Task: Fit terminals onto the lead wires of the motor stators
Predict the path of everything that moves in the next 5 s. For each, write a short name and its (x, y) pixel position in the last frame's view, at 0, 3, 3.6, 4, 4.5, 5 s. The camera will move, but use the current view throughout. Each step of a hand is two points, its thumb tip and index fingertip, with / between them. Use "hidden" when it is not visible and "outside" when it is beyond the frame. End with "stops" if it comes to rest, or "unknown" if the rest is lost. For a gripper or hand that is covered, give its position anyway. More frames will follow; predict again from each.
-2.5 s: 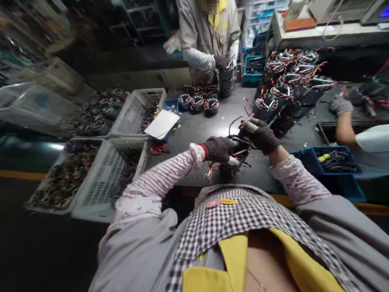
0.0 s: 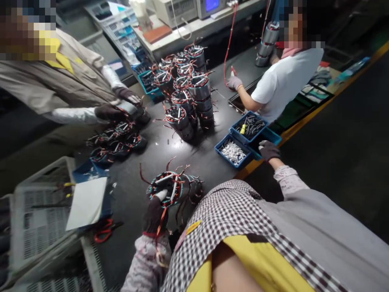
black insulating sleeves: hidden hidden hidden hidden (182, 174) (200, 170)
left hand: (170, 201)/(174, 192) (165, 181)/(171, 178) (173, 187)/(175, 177) (170, 183)/(171, 181) (174, 180)/(180, 181) (162, 184)/(167, 180)

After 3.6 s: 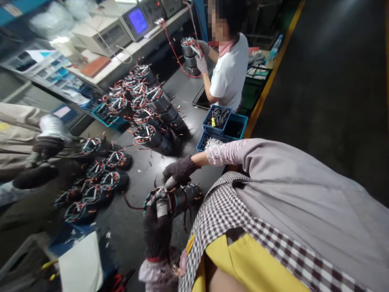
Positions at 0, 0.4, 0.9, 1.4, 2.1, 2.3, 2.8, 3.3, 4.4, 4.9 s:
motor stator with lead wires: (164, 201) (160, 206) (168, 203) (163, 208) (170, 202) (170, 202) (161, 209) (167, 202) (165, 202) (161, 198)
black insulating sleeves: hidden hidden (172, 185) (188, 174) (182, 183) (184, 183) (171, 188) (195, 180) (187, 185) hidden
left hand: (169, 200)/(166, 191) (163, 198)/(164, 196) (167, 194)/(173, 192) (154, 202)/(159, 197) (159, 197)/(162, 194) (162, 198)/(163, 195) (167, 194)/(168, 195) (155, 203)/(142, 197) (143, 203)/(136, 200) unknown
right hand: (169, 194)/(171, 192) (171, 193)/(176, 191) (172, 185)/(177, 183) (183, 176)/(187, 172) (186, 192)/(191, 187) (182, 192)/(189, 189) (176, 188)/(171, 178) (195, 180)/(195, 180) (183, 187)/(192, 184) (168, 185)/(158, 189)

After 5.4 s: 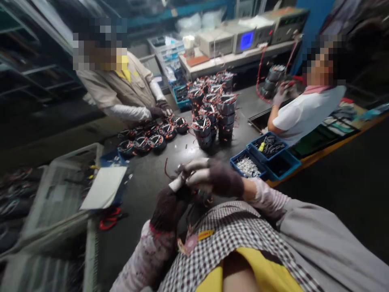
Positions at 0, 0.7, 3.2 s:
motor stator with lead wires: (190, 185) (191, 185) (175, 191)
right hand: (194, 181)/(190, 180) (215, 187)/(217, 188) (196, 177)/(195, 165)

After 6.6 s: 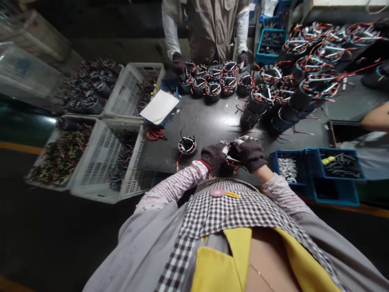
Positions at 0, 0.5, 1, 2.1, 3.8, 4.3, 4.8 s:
motor stator with lead wires: (233, 154) (237, 154) (236, 154) (233, 155) (234, 152) (205, 140) (205, 142)
motor stator with lead wires: hidden (229, 169) (229, 169) (229, 169) (229, 169) (229, 169) (235, 158)
left hand: (228, 148)/(226, 146) (227, 151)/(229, 144) (228, 164)/(230, 162) (218, 143)/(213, 146) unknown
right hand: (234, 146)/(234, 146) (242, 140)/(244, 141) (235, 147)/(234, 147) (235, 147)/(234, 146) (229, 139)/(231, 135) (255, 160)/(252, 158) (238, 153)/(235, 152)

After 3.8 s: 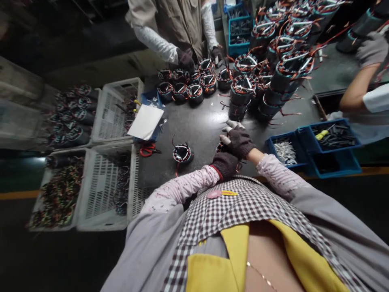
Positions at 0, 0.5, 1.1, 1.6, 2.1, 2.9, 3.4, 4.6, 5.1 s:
motor stator with lead wires: (227, 151) (198, 144) stops
motor stator with lead wires: (226, 169) (226, 169) (230, 156) (227, 157) (231, 157) (224, 158) (222, 162) stops
right hand: (220, 138)/(221, 134) (251, 153)/(248, 152) (233, 149)/(231, 149) (226, 153)/(225, 150) (232, 136)/(234, 139) (225, 158)/(223, 157) (225, 159)/(220, 157) (227, 167)/(226, 166) unknown

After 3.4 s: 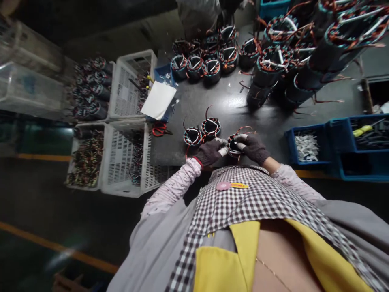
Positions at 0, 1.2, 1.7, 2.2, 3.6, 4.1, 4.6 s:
left hand: (226, 150)/(227, 148) (226, 156)/(227, 158) unknown
right hand: (237, 146)/(232, 143) (238, 155)/(237, 153) unknown

